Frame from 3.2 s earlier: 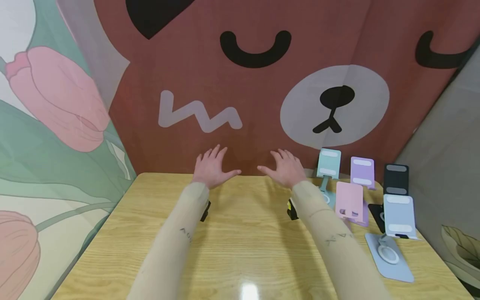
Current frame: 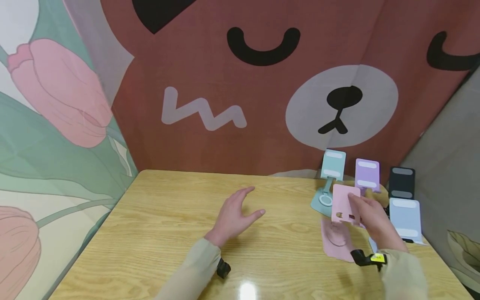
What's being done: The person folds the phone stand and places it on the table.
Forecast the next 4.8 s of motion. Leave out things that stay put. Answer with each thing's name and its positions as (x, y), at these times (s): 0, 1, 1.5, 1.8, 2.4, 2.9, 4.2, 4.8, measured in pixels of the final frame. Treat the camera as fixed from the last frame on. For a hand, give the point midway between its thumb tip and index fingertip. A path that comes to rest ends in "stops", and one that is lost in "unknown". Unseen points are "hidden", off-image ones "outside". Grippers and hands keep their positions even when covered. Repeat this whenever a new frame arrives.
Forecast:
pink phone stand: (342, 218) (307, 195) (296, 191) (290, 190) (279, 190) (274, 192) (263, 194) (260, 197)
right hand: (353, 195) (315, 168) (303, 166) (297, 163) (287, 163) (281, 165) (270, 173) (264, 180)

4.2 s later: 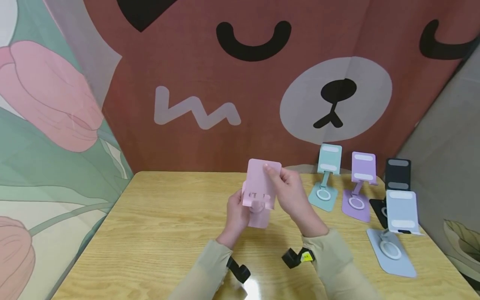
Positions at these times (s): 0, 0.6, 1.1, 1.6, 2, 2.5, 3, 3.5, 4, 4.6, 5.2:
left hand: (253, 192) (250, 194) (250, 192) (251, 192) (251, 191) (250, 189) (249, 185) (250, 182) (256, 185) stops
right hand: (265, 171) (260, 178) (258, 184) (258, 185) (258, 184) (258, 184) (265, 178) (269, 178) (264, 181) stops

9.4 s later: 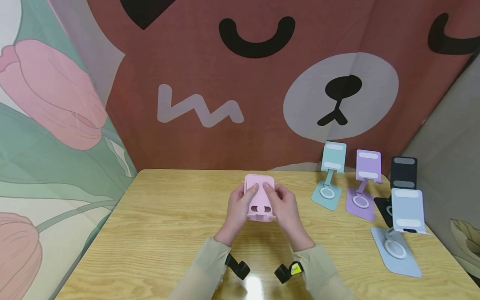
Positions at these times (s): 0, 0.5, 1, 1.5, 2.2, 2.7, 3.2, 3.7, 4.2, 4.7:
pink phone stand: (260, 197) (260, 198) (260, 198) (260, 199) (254, 199) (237, 198) (219, 198) (199, 201) (180, 202) (168, 202)
left hand: (260, 186) (260, 186) (260, 186) (260, 186) (254, 188) (237, 189) (219, 189) (199, 192) (177, 193) (165, 194)
right hand: (268, 188) (268, 187) (267, 187) (267, 189) (273, 189) (277, 189) (285, 189) (303, 186) (317, 181) (325, 173)

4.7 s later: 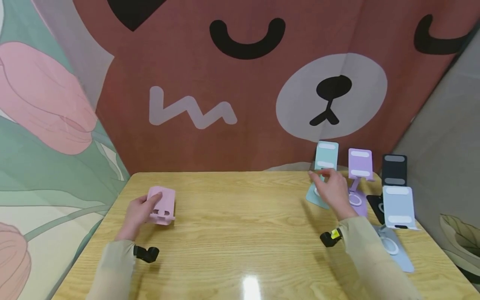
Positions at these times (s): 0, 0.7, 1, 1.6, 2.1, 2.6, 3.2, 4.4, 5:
pink phone stand: (161, 205) (152, 205) (152, 208) (152, 209) stops
mint green phone stand: (324, 168) (324, 168) (324, 168) (324, 168) (324, 172) (325, 171) (324, 171) (305, 167) (298, 167)
left hand: (158, 197) (149, 198) (150, 202) (149, 204) (147, 209) (147, 207) (146, 206) (185, 184) (202, 184)
right hand: (318, 172) (332, 159) (336, 159) (336, 161) (336, 158) (338, 154) (339, 154) (317, 143) (309, 143)

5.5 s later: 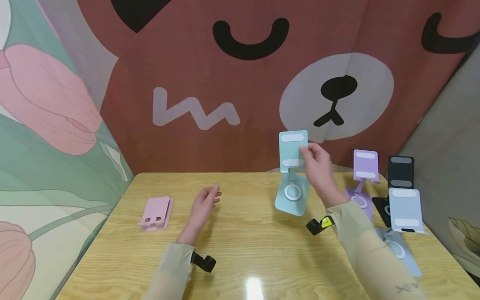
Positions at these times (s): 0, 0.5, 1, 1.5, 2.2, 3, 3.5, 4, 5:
mint green phone stand: (293, 170) (281, 173) (270, 177) (263, 183) (257, 187) (256, 188) (255, 188) (253, 188) (248, 189)
left hand: (220, 187) (235, 191) (249, 198) (256, 202) (258, 205) (250, 205) (249, 204) (244, 201) (239, 198)
right hand: (304, 146) (292, 149) (279, 153) (271, 159) (264, 163) (265, 165) (265, 165) (263, 164) (257, 168)

